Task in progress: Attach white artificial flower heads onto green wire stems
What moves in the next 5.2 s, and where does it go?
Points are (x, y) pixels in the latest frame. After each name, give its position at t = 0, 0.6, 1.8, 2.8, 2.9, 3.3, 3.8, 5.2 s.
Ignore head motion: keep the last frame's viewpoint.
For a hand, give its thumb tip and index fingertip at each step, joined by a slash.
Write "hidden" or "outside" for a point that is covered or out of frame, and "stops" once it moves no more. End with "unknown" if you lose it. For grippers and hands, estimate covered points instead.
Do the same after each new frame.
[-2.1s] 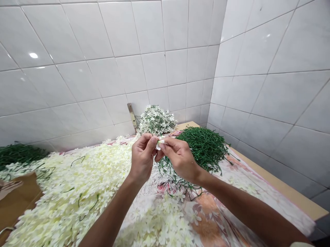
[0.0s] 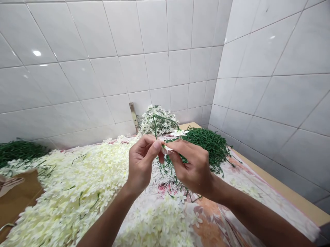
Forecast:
green wire stem with white flower: (156, 124) (156, 125) (172, 114) hidden hidden hidden hidden hidden
green wire stem: hidden hidden hidden (188, 133) (188, 133) (183, 126) (181, 153) (191, 165)
left hand: (160, 141)/(162, 147) (162, 140)/(158, 148) (175, 111)/(172, 109) (188, 134)/(187, 135) (188, 134)/(186, 135) (185, 124)/(181, 126) (186, 151)/(180, 149) (188, 161)/(191, 164)
right hand: (170, 150)/(162, 153) (167, 149)/(162, 153) (217, 170)/(213, 173) (231, 167)/(224, 170) (231, 167)/(224, 170) (227, 166)/(224, 168) (273, 161)/(267, 158) (219, 167)/(218, 167)

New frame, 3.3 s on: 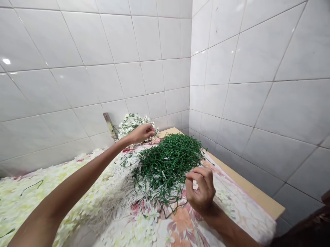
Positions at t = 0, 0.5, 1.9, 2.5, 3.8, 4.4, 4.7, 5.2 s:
green wire stem: (155, 135) (147, 166) (154, 179) (165, 194) (148, 197) (149, 194) (141, 193) (145, 205)
white flower head: hidden hidden (185, 177) (172, 192) (169, 201) (155, 202) (155, 201) (153, 205)
left hand: (156, 133)/(153, 135) (152, 164)/(147, 162) (151, 176)/(154, 178) (167, 191)/(168, 195) (148, 197)/(135, 211) (150, 197)/(156, 194) (138, 193)/(148, 190) (142, 203)/(148, 204)
right hand: (192, 174)/(187, 177) (229, 163)/(225, 161) (186, 176)/(186, 176) (174, 194)/(171, 194) (169, 199)/(164, 206) (156, 202)/(151, 204) (157, 201)/(152, 209) (155, 205)/(153, 213)

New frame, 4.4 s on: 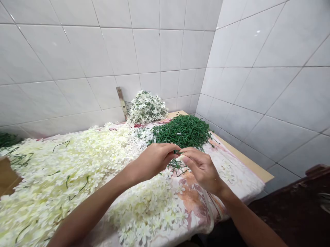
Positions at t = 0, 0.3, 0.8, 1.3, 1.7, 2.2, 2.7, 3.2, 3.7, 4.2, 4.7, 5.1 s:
green wire stem: (175, 153) (174, 148) (175, 158) (174, 160) (174, 160) (175, 159) (175, 155) (176, 154) (177, 157) (173, 147) (176, 152) (183, 161)
white flower head: (181, 158) (182, 157) (180, 160) (180, 160) (180, 162) (179, 159) (181, 156) (183, 155) (184, 156) (179, 145) (182, 152) (189, 159)
left hand: (177, 154)/(180, 154) (172, 148)/(179, 148) (174, 156)/(177, 158) (173, 156)/(172, 162) (173, 158)/(171, 166) (174, 156)/(173, 164) (174, 153)/(176, 157) (175, 154)/(174, 159) (174, 156)/(177, 162) (172, 144)/(173, 146) (176, 149)/(176, 152) (182, 159)/(183, 163)
right hand: (183, 157)/(177, 160) (184, 156)/(178, 163) (183, 159)/(180, 165) (181, 161)/(176, 167) (182, 162)/(178, 170) (181, 160)/(180, 170) (182, 158)/(179, 156) (182, 155)/(182, 166) (184, 155)/(185, 167) (198, 148)/(196, 153) (191, 168)/(191, 169) (200, 154)/(202, 159)

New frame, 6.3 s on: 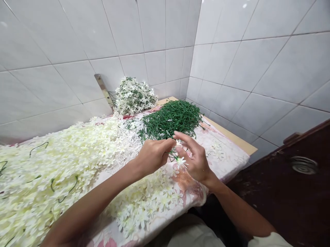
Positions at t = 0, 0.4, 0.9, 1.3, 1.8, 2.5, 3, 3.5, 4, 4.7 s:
green wire stem: (172, 154) (171, 149) (166, 143) (172, 160) (172, 164) (174, 166) (167, 158) (168, 161) (169, 164) (169, 165)
white flower head: (180, 162) (178, 157) (175, 143) (185, 161) (186, 167) (188, 171) (183, 164) (185, 168) (185, 171) (186, 172)
white flower head: (179, 143) (178, 148) (184, 149) (187, 151) (187, 154) (186, 154) (187, 150) (185, 152) (185, 153) (185, 156)
left hand: (169, 145)/(173, 148) (170, 145)/(173, 148) (173, 143)/(165, 150) (176, 152)/(180, 156) (170, 155)/(182, 157) (170, 155)/(178, 161) (178, 150)/(178, 150) (167, 151)/(178, 153) (166, 154)/(177, 157) (167, 156)/(179, 160)
right hand: (178, 147)/(176, 137) (178, 148)/(175, 152) (182, 148)/(181, 156) (187, 153)/(186, 161) (187, 156)/(188, 164) (185, 156)/(183, 163) (184, 153)/(180, 155) (185, 155)/(186, 162) (186, 157)/(188, 165) (184, 158)/(184, 165)

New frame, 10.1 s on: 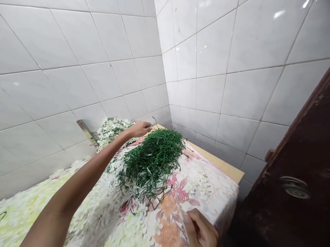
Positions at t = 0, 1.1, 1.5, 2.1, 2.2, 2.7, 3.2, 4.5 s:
green wire stem: (155, 123) (149, 128) (150, 125) (150, 126) (149, 130) (145, 124) (144, 134) (142, 137)
curved green wire stem: hidden (169, 212) (177, 233) (177, 244) (177, 244) outside (181, 246) hidden
left hand: (153, 128)/(148, 133) (151, 130)/(147, 132) (147, 128)/(145, 134) (149, 133)/(145, 135) (149, 133)/(144, 135) (145, 129)/(144, 134) (143, 132)/(143, 133) (138, 150)/(135, 156)
right hand: (187, 215)/(184, 228) (186, 216)/(185, 229) (180, 220)/(178, 221) (165, 221)/(169, 221) (166, 221)/(169, 221) (172, 218)/(170, 226) (173, 217)/(171, 227) (147, 150)/(149, 153)

